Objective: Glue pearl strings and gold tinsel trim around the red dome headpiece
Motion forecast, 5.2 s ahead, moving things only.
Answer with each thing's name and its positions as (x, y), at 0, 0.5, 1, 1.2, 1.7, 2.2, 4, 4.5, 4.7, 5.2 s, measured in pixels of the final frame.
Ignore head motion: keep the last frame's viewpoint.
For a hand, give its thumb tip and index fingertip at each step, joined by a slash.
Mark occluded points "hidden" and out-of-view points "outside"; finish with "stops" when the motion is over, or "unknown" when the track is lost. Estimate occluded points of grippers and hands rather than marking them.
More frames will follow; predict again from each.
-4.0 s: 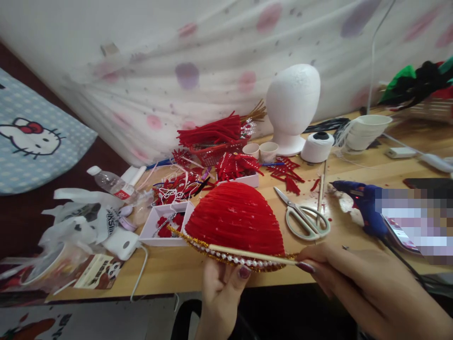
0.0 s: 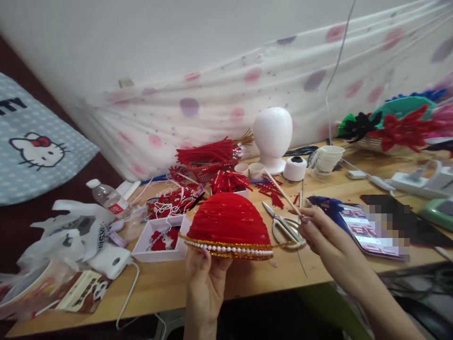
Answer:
red dome headpiece with pearl and gold trim: (229, 229) (233, 221) (238, 215) (237, 216) (237, 228) (240, 220) (251, 214) (248, 211) (250, 210) (252, 210)
short wooden stick: (283, 195) (270, 220) stops
blue hot glue gun: (331, 212) (331, 212) (331, 212) (331, 212) (331, 212) (331, 212) (365, 207) (313, 216) stops
left hand: (209, 248)/(201, 234) (212, 236)/(201, 224) (221, 225)/(211, 214) (233, 250)/(240, 240) (259, 216)/(272, 220) (262, 219)/(270, 212) (248, 217)/(248, 214) (249, 218)/(250, 216) (250, 218)/(252, 214) (251, 220)/(254, 214)
right hand: (299, 219)/(291, 215) (281, 243)/(277, 212) (265, 235)/(267, 198) (271, 232)/(260, 195) (259, 226)/(242, 198) (262, 227)/(246, 194) (339, 209)/(340, 221) (306, 227)/(290, 224) (303, 225)/(287, 215) (302, 224)/(291, 227)

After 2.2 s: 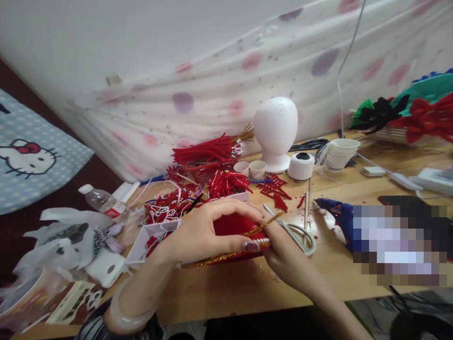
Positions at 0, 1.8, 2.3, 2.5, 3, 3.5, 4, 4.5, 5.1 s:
red dome headpiece with pearl and gold trim: (232, 234) (242, 231) (239, 229) (240, 227) (243, 228) (245, 231) (247, 234) (249, 237) (250, 237)
blue hot glue gun: (342, 216) (386, 217) (320, 237) (314, 234) (316, 235) (330, 241) (329, 242) (333, 243) (338, 244)
left hand: (255, 240)/(265, 230) (239, 235)/(238, 232) (240, 237)/(240, 236) (241, 237)/(241, 234) (242, 241)/(244, 235) (242, 244)/(246, 239) (242, 245)/(246, 241) (242, 244)/(242, 241) (239, 243)/(237, 243)
right hand: (261, 238)/(241, 202) (352, 219)/(354, 231) (309, 254)/(291, 244) (306, 250)/(286, 232) (305, 249)/(292, 248) (317, 257)/(308, 257) (321, 257)/(304, 255) unknown

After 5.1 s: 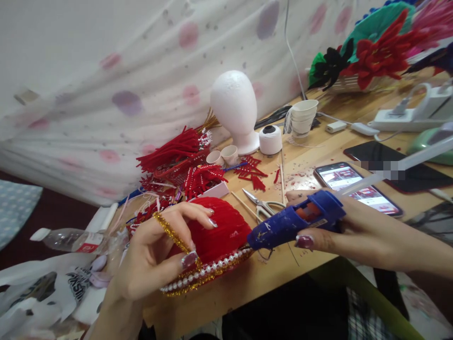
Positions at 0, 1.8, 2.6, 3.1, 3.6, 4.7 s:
red dome headpiece with pearl and gold trim: (207, 244) (198, 247) (197, 249) (198, 246) (199, 242) (196, 244)
blue hot glue gun: (297, 221) (318, 193) stops
left hand: (194, 256)/(191, 257) (201, 240)/(202, 242) (207, 255)/(211, 257) (206, 306)/(212, 249) (204, 292)/(208, 256) (183, 282)/(193, 277)
right hand: (289, 242)/(277, 239) (334, 260)/(327, 235) (239, 228)/(250, 251) (239, 232)/(253, 249) (235, 230)/(255, 243) (235, 251)/(249, 270)

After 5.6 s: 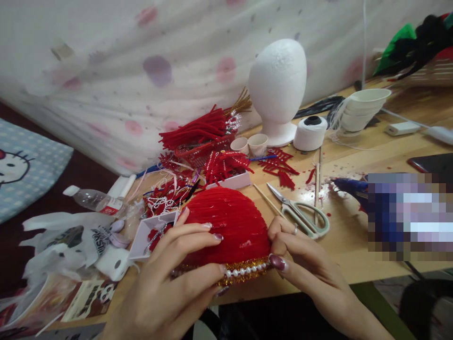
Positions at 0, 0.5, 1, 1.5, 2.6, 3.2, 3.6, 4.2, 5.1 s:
red dome headpiece with pearl and gold trim: (224, 234) (218, 234) (213, 228) (216, 226) (239, 240) (250, 226) (252, 224) (254, 228) (264, 218)
right hand: (271, 251)/(284, 274) (271, 246)/(284, 269) (265, 243)/(274, 264) (262, 262)/(269, 288) (308, 264)/(320, 283) (269, 241)/(269, 187) (271, 240)/(277, 188) (282, 249)/(280, 194) (275, 246)/(271, 189)

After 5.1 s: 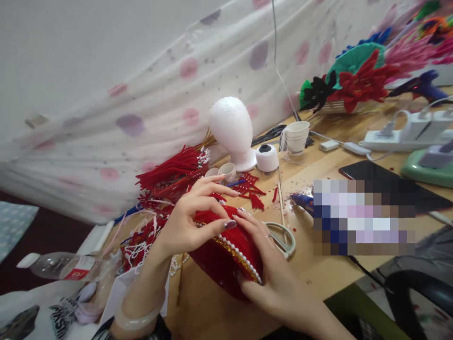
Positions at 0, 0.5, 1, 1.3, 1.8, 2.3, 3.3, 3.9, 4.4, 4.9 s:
red dome headpiece with pearl and gold trim: (226, 250) (225, 250) (224, 256) (223, 258) (227, 259) (229, 261) (235, 263) (236, 260) stops
blue hot glue gun: (316, 213) (316, 213) (319, 213) (321, 212) (286, 236) (283, 235) (304, 249) (335, 226) (301, 254) (305, 255)
left hand: (230, 217)/(229, 227) (221, 213)/(219, 222) (220, 216)/(220, 227) (220, 217)/(220, 229) (225, 219)/(226, 228) (227, 222)/(227, 232) (229, 225)/(231, 236) (229, 223)/(231, 231) (229, 224)/(227, 236) (229, 223)/(230, 235)
right hand: (247, 276)/(232, 219) (234, 280)/(234, 222) (308, 218)/(319, 213) (305, 213)/(304, 215) (268, 240)/(276, 253) (266, 243)/(271, 251) (280, 255)/(284, 264) (313, 226)/(311, 241) (277, 252)/(290, 267) (283, 255)/(290, 271)

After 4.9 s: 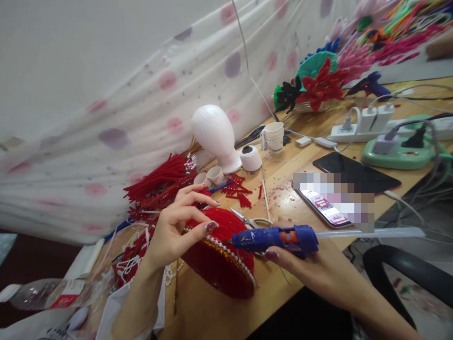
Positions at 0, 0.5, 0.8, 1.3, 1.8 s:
red dome headpiece with pearl and gold trim: (220, 253) (216, 258) (207, 261) (201, 264) (206, 260)
blue hot glue gun: (276, 240) (297, 236) (290, 206) (298, 210) (298, 210)
left hand: (211, 222)/(213, 232) (214, 222)/(215, 234) (214, 222)/(216, 233) (200, 211)/(211, 204) (174, 213)/(184, 208)
right hand: (259, 243)/(269, 257) (281, 237)/(289, 251) (284, 204)/(287, 210) (310, 249)/(316, 248) (240, 268)/(237, 213)

